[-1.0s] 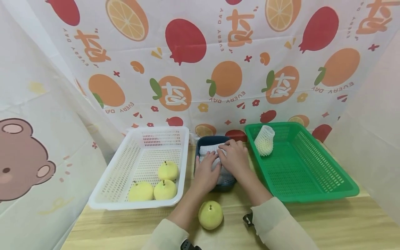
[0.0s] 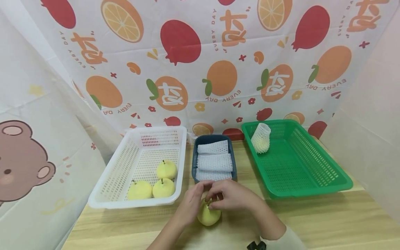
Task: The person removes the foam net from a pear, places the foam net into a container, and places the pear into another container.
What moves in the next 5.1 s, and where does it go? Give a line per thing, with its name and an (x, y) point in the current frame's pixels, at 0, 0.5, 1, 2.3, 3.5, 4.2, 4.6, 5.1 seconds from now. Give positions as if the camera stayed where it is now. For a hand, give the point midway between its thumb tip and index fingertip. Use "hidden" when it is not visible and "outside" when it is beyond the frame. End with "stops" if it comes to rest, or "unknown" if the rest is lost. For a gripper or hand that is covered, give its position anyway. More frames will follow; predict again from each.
yellow pear: (209, 214) (210, 214) (214, 205) (201, 184) (200, 183) (182, 180) (157, 173) (144, 162)
left hand: (197, 184) (199, 189) (210, 198) (187, 176) (191, 177) (172, 172) (150, 168) (138, 157)
right hand: (198, 207) (198, 207) (201, 196) (193, 181) (189, 184) (168, 179) (140, 173) (137, 168)

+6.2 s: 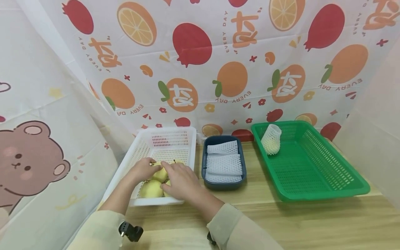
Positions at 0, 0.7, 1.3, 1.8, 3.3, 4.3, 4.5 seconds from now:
left hand: (147, 166) (149, 168) (149, 162) (181, 146) (264, 154) (258, 139) (259, 139)
right hand: (149, 174) (150, 175) (155, 175) (204, 138) (260, 134) (263, 130) (261, 141)

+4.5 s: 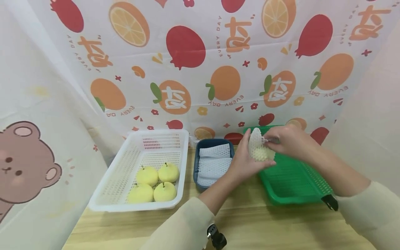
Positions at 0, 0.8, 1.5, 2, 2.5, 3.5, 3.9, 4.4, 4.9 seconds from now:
yellow pear: (262, 152) (247, 203) (230, 217) (224, 216) (222, 218) (221, 217) (222, 219) (222, 222) (221, 224)
white foam net sleeve: (259, 145) (245, 193) (230, 207) (225, 207) (222, 209) (221, 209) (222, 211) (221, 212) (221, 216)
left hand: (252, 143) (246, 198) (229, 209) (223, 209) (218, 208) (218, 207) (217, 206) (211, 206) (211, 207)
right hand: (254, 145) (240, 195) (220, 204) (219, 208) stops

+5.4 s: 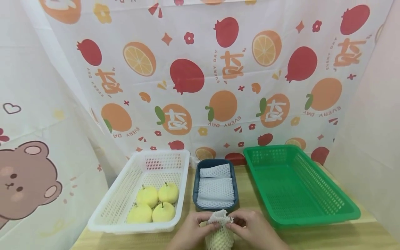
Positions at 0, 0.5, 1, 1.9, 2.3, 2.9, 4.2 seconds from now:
white foam net sleeve: (219, 231) (219, 228) (220, 227) (215, 211) (212, 204) (219, 196) (214, 174)
left hand: (211, 224) (209, 221) (213, 221) (202, 206) (200, 200) (212, 197) (189, 169)
right hand: (215, 225) (214, 226) (213, 220) (205, 207) (201, 210) (205, 206) (216, 172)

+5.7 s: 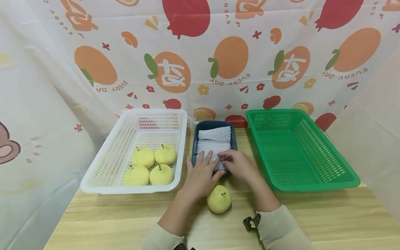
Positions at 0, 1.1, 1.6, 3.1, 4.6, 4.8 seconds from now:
yellow pear: (219, 199) (219, 199) (219, 199) (220, 201) (209, 190) (201, 184)
white foam net sleeve: (213, 153) (211, 155) (209, 155) (217, 162) stops
left hand: (212, 165) (211, 170) (209, 171) (210, 196) (202, 185) (192, 176)
right hand: (210, 159) (211, 161) (209, 168) (213, 196) (194, 192) (189, 188)

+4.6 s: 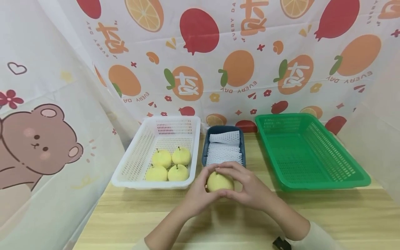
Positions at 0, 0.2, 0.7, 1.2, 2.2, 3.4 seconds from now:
yellow pear: (220, 183) (213, 177) (192, 159) (173, 136) (169, 146) (173, 147)
left hand: (213, 178) (205, 169) (185, 155) (166, 133) (157, 141) (159, 138)
right hand: (207, 183) (202, 179) (179, 161) (174, 164) (171, 175) (172, 176)

